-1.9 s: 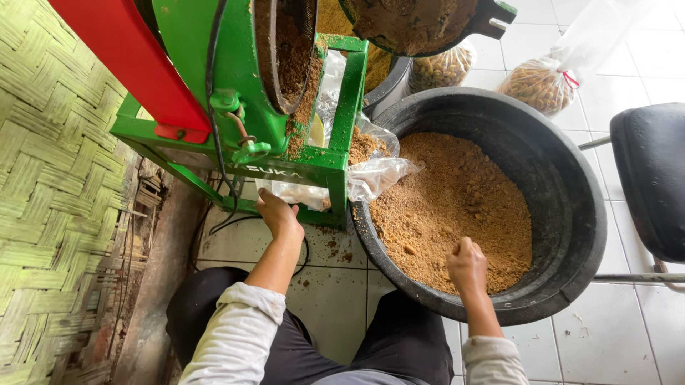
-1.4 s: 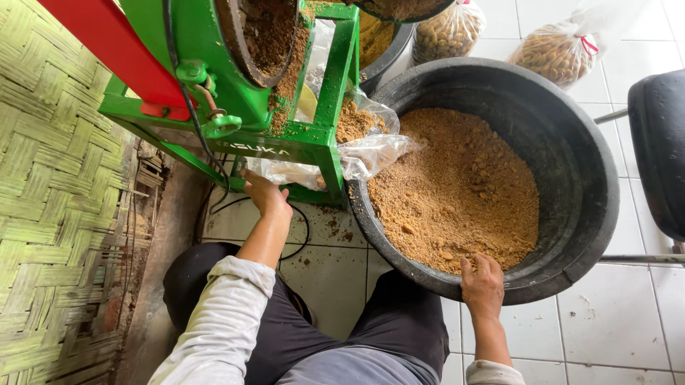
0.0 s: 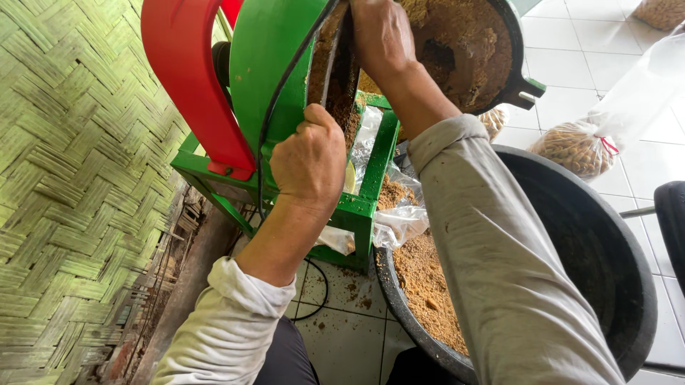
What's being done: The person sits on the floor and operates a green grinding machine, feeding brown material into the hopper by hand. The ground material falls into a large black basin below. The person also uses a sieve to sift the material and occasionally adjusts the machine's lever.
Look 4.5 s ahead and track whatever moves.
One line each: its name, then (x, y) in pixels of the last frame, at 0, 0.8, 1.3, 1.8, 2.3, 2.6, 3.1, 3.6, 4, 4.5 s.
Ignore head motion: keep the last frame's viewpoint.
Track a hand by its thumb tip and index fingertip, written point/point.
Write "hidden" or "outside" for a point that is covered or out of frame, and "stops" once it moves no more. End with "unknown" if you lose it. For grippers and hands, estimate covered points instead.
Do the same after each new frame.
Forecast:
round metal sieve ring: (335, 66) (335, 64) (339, 62) (337, 60) (350, 64) (347, 66) (347, 66) (351, 65) stops
left hand: (314, 123)/(313, 129) (324, 124)/(321, 124) (329, 124)/(323, 123) (333, 118)/(329, 119) (350, 127)/(345, 127) (361, 118)/(353, 124) (366, 118)/(358, 123) (366, 120)/(360, 121) (361, 112)/(351, 118) (355, 108)/(347, 122)
right hand: (360, 18)/(355, 5) (367, 27)/outside (369, 20)/outside (366, 22)/(358, 3) (381, 26)/(375, 6) (372, 22)/(370, 6) (372, 20)/(372, 6) (377, 26)/(377, 5) (432, 22)/(442, 13) (431, 109)/(427, 111)

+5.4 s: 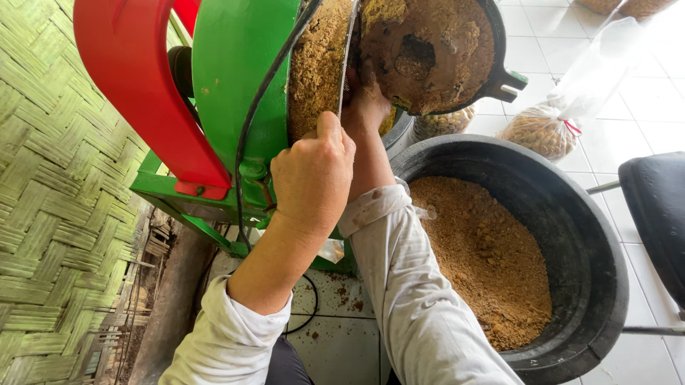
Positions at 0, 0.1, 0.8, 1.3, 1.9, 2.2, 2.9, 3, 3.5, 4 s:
round metal sieve ring: (323, 66) (323, 67) (327, 70) (325, 72) (325, 75) stops
round hinged grinder door: (428, 51) (428, 51) (428, 51) (428, 51) (437, 50) (432, 38) stops
left hand: (341, 125)/(329, 139) (341, 126)/(330, 141) (339, 127)/(331, 141) (339, 125)/(327, 138) (335, 127)/(327, 144) (337, 129)/(327, 145) (338, 134)/(328, 150) stops
right hand: (368, 66)/(364, 69) (368, 64)/(366, 67) (414, 122)/(416, 116) (487, 216)/(489, 212) (518, 79)/(515, 79) (515, 52)/(521, 57) (356, 97)/(346, 99) (359, 98)/(350, 98) (389, 87)/(372, 86) (392, 76)/(376, 77)

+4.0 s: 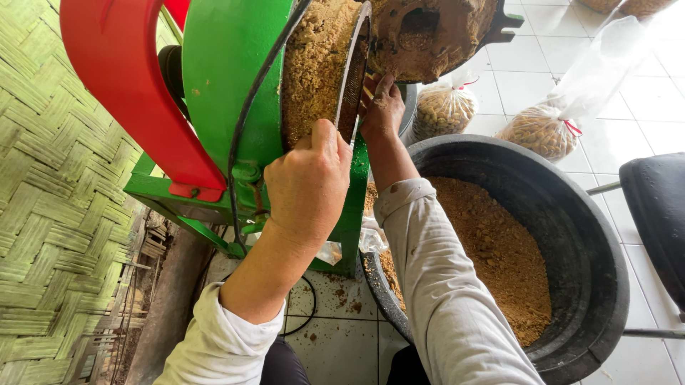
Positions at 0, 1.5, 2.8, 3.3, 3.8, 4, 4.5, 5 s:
round metal sieve ring: (326, 75) (516, 166) (526, 258) (492, 257) (484, 258) stops
left hand: (334, 128)/(325, 146) (526, 234)/(521, 226) (516, 287)/(481, 235) (469, 295)/(460, 244) (456, 296)/(443, 244) (456, 296)/(444, 245) (452, 294)/(436, 244) (459, 299)/(442, 249)
right hand: (391, 73)/(374, 75) (509, 191)/(479, 184) (527, 297)/(521, 294) (437, 279)/(430, 275) (409, 295)/(403, 273) (415, 295)/(409, 270) (426, 284)/(420, 263) (441, 305)/(431, 281)

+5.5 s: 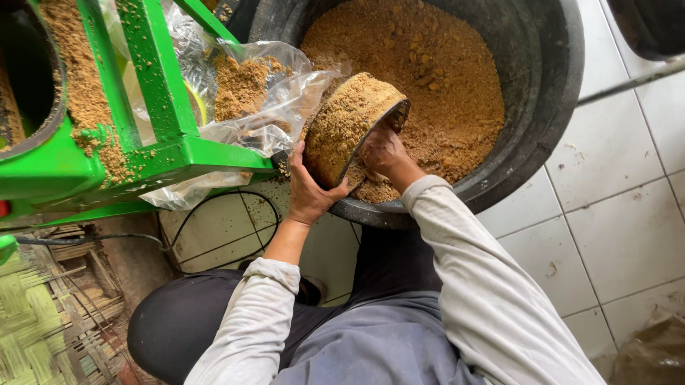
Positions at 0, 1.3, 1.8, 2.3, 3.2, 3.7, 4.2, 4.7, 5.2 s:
right hand: (368, 153)/(361, 139) (323, 180)/(316, 159) (331, 186)/(323, 170) (382, 127)/(375, 116) (353, 170)/(337, 149) (334, 159)/(329, 141) (333, 171)/(328, 154) (370, 156)/(368, 152) (406, 83)/(385, 83)

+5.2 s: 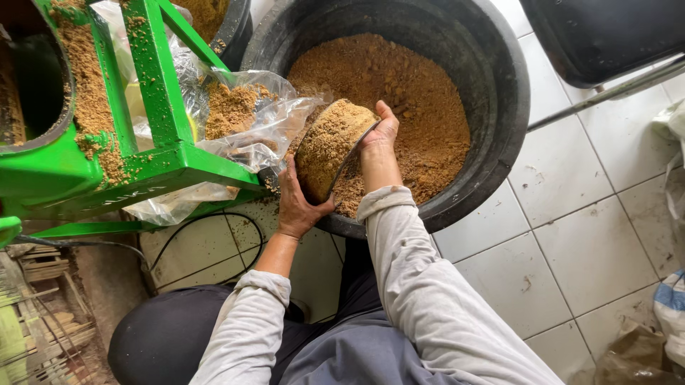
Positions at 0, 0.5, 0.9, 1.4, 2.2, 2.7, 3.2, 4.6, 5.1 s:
round metal sieve ring: (336, 150) (338, 149) (339, 146) (337, 130) (341, 128) (343, 119) (346, 113) (340, 118) (337, 108)
left hand: (335, 195)/(289, 155) (336, 199)/(290, 159) (338, 199)/(290, 158) (343, 191)/(287, 148) (341, 188)/(289, 138) (343, 178)/(292, 119) (351, 171)/(299, 110) (345, 169)/(305, 99) (348, 165)/(302, 100)
right hand: (382, 103)/(364, 104) (383, 107)/(365, 105) (388, 99)/(357, 96) (380, 80)/(355, 80) (378, 84)/(357, 73) (401, 69)/(355, 67) (398, 73)/(352, 69) (365, 94)/(333, 84) (348, 95)/(323, 88)

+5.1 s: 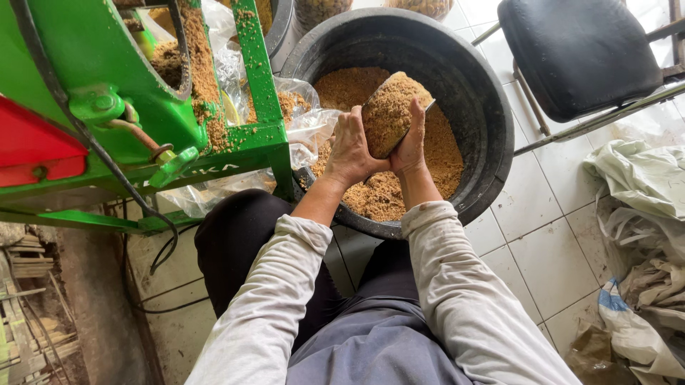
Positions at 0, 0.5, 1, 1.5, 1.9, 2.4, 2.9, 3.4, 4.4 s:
left hand: (391, 167)/(363, 107) (389, 166)/(356, 108) (383, 164)/(354, 113) (383, 164)/(354, 113) (384, 164)/(354, 110) (382, 163)/(351, 113) (394, 153)/(350, 100) (384, 157)/(351, 103) (381, 153)/(348, 97)
right hand: (417, 103)/(386, 98) (418, 105)/(387, 100) (436, 105)/(397, 93) (432, 105)/(387, 96) (427, 103)/(391, 96) (432, 116)/(412, 123) (410, 150)/(408, 153) (379, 150)/(377, 151) (346, 164)/(340, 150)

